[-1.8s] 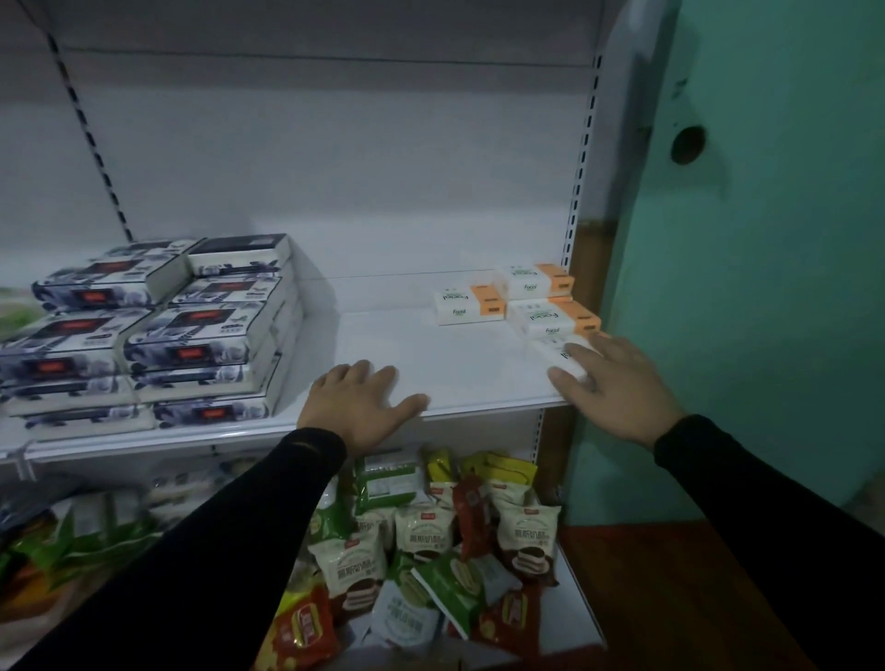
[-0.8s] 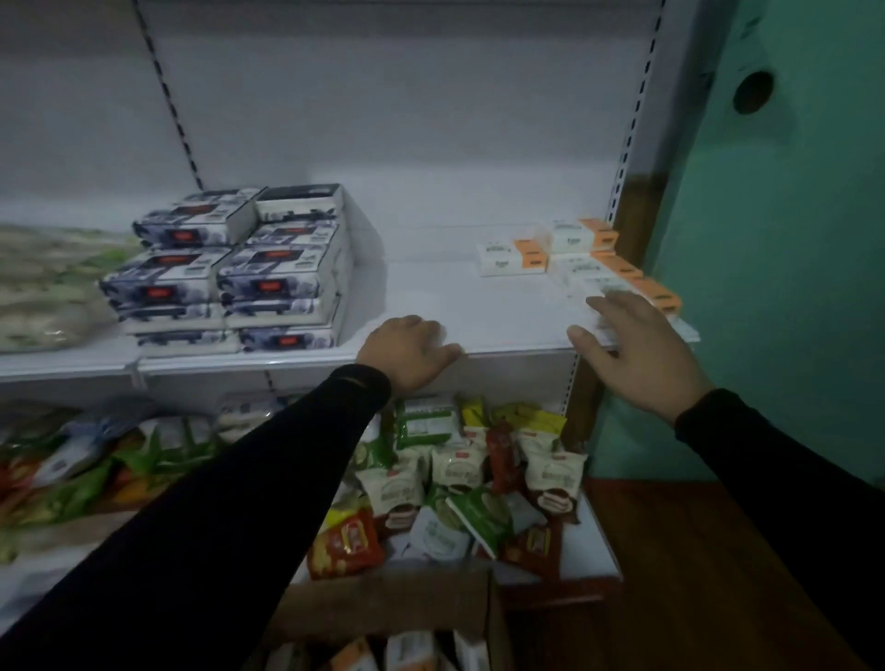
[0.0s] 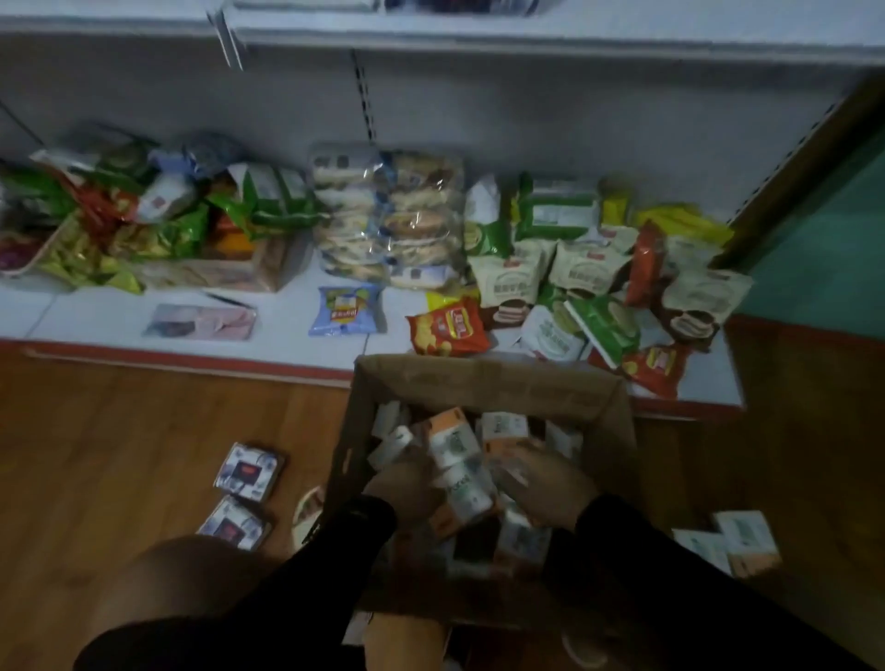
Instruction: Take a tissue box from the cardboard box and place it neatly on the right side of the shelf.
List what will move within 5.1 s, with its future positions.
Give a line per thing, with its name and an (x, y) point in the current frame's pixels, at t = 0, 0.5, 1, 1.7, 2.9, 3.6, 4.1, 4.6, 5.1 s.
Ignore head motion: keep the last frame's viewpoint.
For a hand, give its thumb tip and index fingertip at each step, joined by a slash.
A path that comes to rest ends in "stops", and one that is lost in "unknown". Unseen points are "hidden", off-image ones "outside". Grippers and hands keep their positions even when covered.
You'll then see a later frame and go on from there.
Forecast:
white and orange tissue pack: (463, 501) (452, 494) (493, 412) outside outside outside stops
white and orange tissue pack: (505, 434) (505, 434) (505, 434) (505, 434) (505, 434) (505, 434) (505, 434) (504, 435) (524, 447)
left hand: (446, 488)/(437, 462) (439, 512)/(426, 487) (478, 434)/(465, 397) outside outside (697, 104)/(663, 70) (476, 426)/(469, 406) (503, 457)/(501, 451) (480, 452)/(496, 440)
right hand: (493, 469)/(493, 449) (459, 492)/(466, 471) (511, 419)/(511, 385) outside outside (873, 114)/(878, 31) (528, 430)/(532, 405) (510, 450)/(521, 432) (512, 465)/(523, 430)

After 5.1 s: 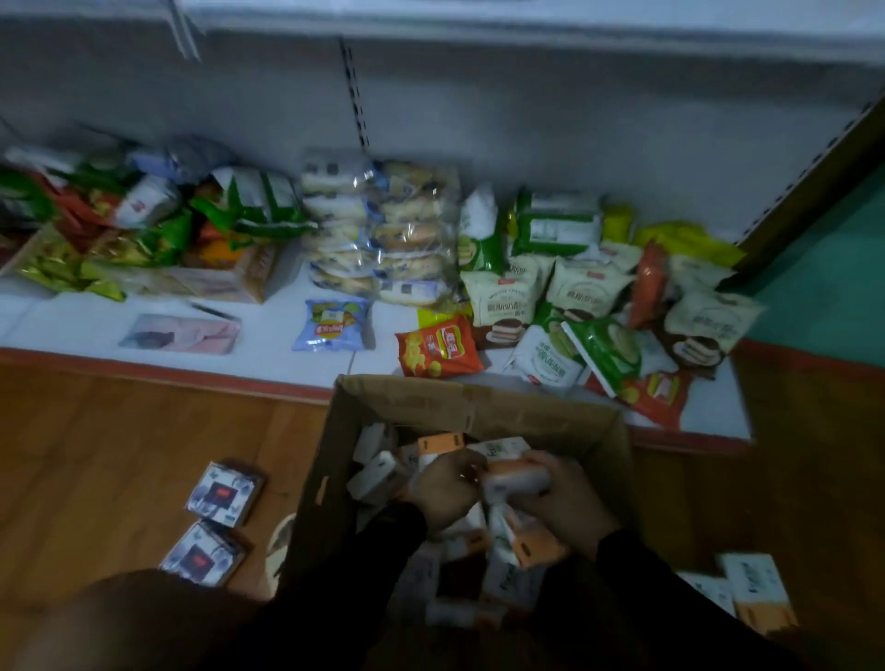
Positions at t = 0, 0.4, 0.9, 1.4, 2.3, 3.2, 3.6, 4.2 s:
white and orange tissue pack: (514, 480) (668, 354) outside outside outside outside stops
left hand: (465, 486)/(483, 472) (554, 314)/(551, 296) outside outside outside outside (678, 218)/(632, 178) (447, 476)/(425, 454)
right hand: (500, 501)/(514, 461) (718, 357)/(725, 337) outside outside outside outside (796, 284)/(766, 220) (482, 476)/(490, 459)

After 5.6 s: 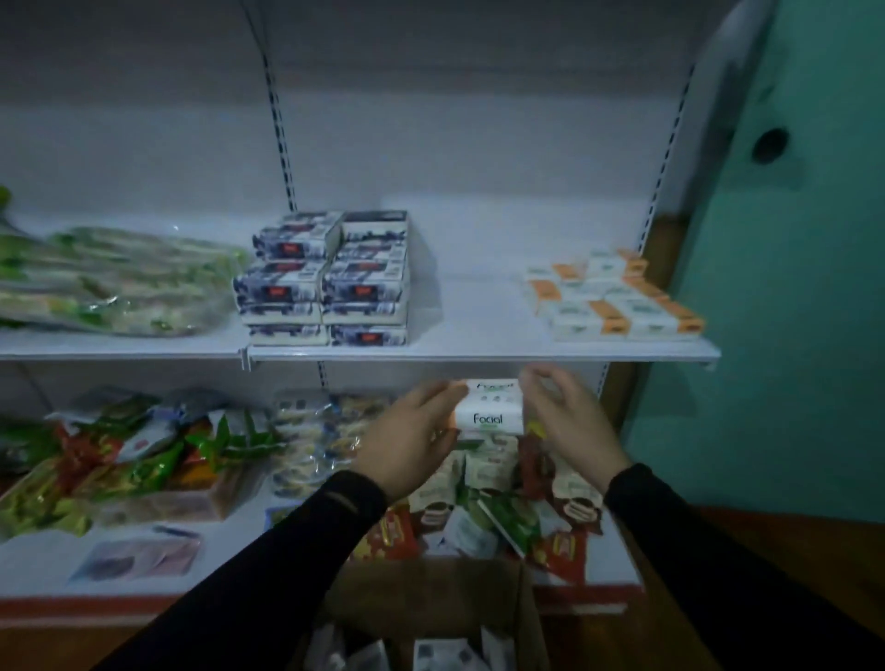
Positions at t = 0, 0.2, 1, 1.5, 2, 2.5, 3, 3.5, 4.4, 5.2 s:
white and orange tissue pack: (487, 407) (517, 346) (496, 260) (486, 273) (486, 270) (494, 275) stops
white and orange tissue pack: outside outside outside outside outside outside outside outside (447, 622) (503, 358)
left hand: (453, 429)/(465, 385) (480, 365)/(493, 326) (496, 331)/(464, 331) (496, 331)/(465, 330) (495, 330)/(466, 329) (493, 327)/(467, 335) (417, 530)/(411, 522) (427, 659)/(415, 646) (424, 635)/(436, 590) (492, 404)/(495, 338)
right hand: (522, 374)/(518, 374) (510, 368)/(517, 325) (510, 264)/(503, 250) (465, 283)/(475, 274) (461, 279)/(472, 279) (505, 297)/(510, 270) (465, 508)/(469, 492) (468, 653)/(480, 667) (468, 609)/(469, 610) (518, 358)/(511, 362)

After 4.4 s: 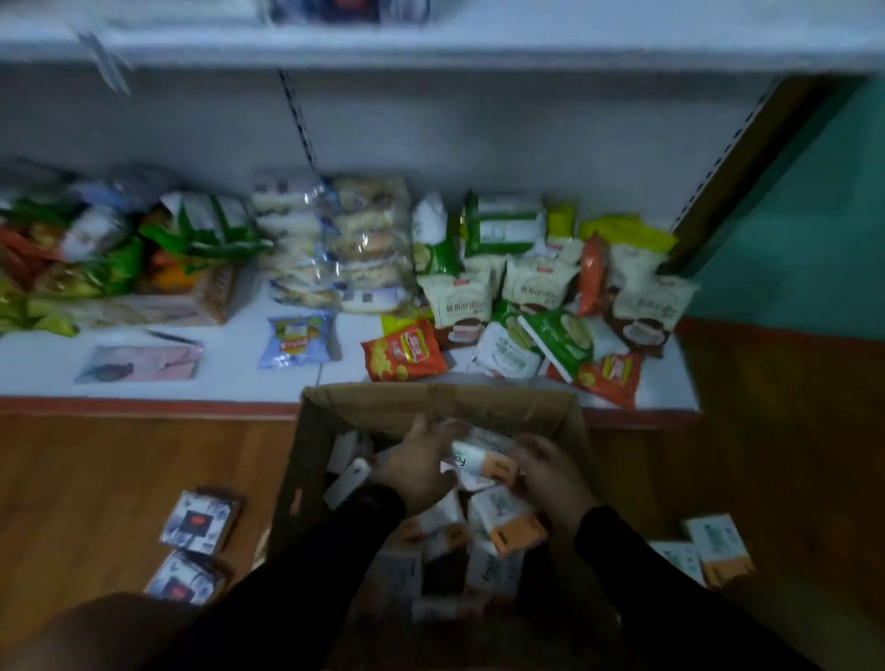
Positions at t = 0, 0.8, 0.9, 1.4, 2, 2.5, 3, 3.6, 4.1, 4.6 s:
white and orange tissue pack: (481, 457) (676, 36) outside outside outside outside outside stops
white and orange tissue pack: (348, 483) (348, 483) (348, 483) (348, 483) (348, 483) (348, 483) (348, 483) (356, 477) (363, 471) (420, 437)
left hand: (454, 470)/(469, 423) (657, 139)/outside (643, 75)/outside outside outside outside (660, 90)/(607, 27) (370, 474)/(360, 436) (366, 473)/(359, 450) (392, 444)/(410, 412)
right hand: (507, 444)/(506, 441) (751, 5)/(704, 36) outside outside outside outside (870, 28)/outside (452, 461)/(464, 440) (387, 488)/(387, 455) (441, 416)/(440, 438)

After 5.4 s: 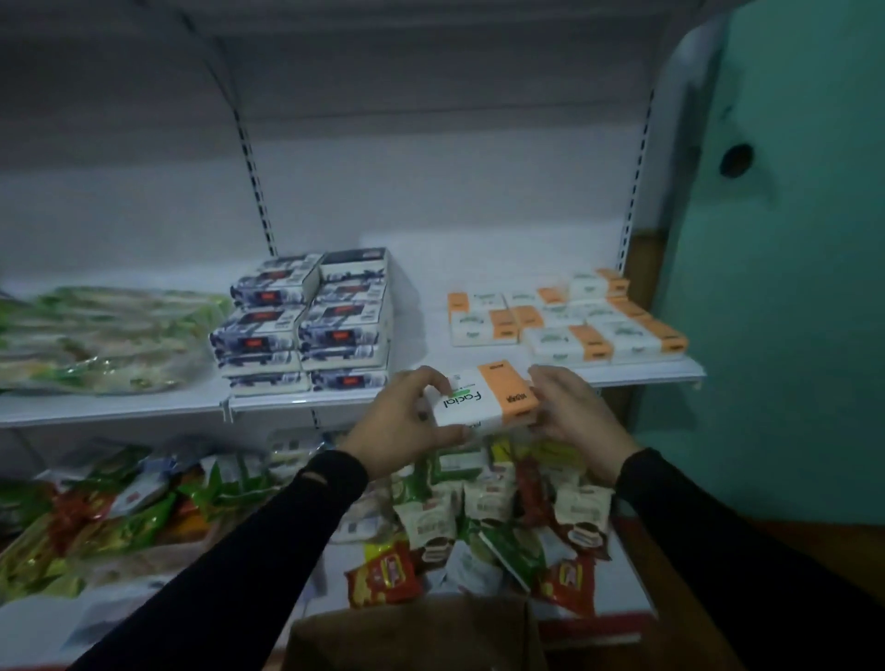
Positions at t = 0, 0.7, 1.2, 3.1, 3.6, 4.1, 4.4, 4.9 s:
white and orange tissue pack: (484, 397) (494, 342) (499, 341) hidden hidden (494, 348) stops
white and orange tissue pack: hidden hidden hidden outside outside (484, 522) (530, 410) (607, 298)
left hand: (470, 432)/(450, 397) (485, 365)/(473, 335) (494, 361)/(477, 331) outside outside (459, 530)/(437, 514) (509, 418)/(481, 407) (490, 363)/(443, 340)
right hand: (531, 370)/(523, 373) (556, 335)/(565, 325) (557, 339)/(566, 326) unknown

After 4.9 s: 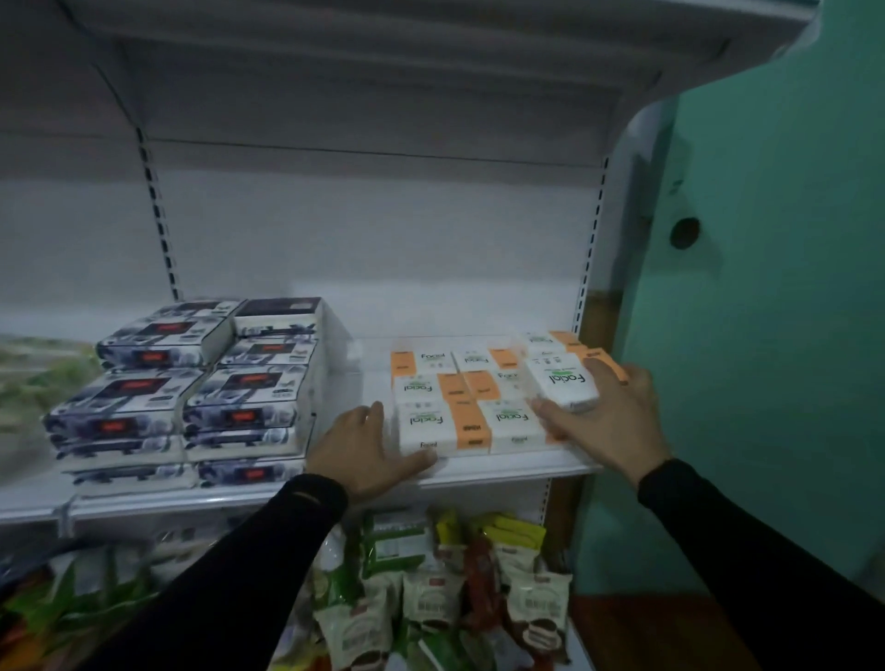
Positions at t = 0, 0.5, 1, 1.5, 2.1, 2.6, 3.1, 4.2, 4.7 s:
white and orange tissue pack: outside outside outside outside outside outside outside (478, 541) (588, 398)
left hand: (439, 454)/(383, 415) (437, 474)/(386, 453) (437, 472)/(389, 449) (437, 467)/(384, 448) outside outside outside (442, 518)/(444, 510) (426, 467)/(381, 449)
right hand: (537, 401)/(582, 364) (537, 371)/(581, 351) (540, 369)/(573, 360) (545, 380)/(568, 362) outside outside outside (462, 632)/(481, 503) (559, 428)/(600, 389)

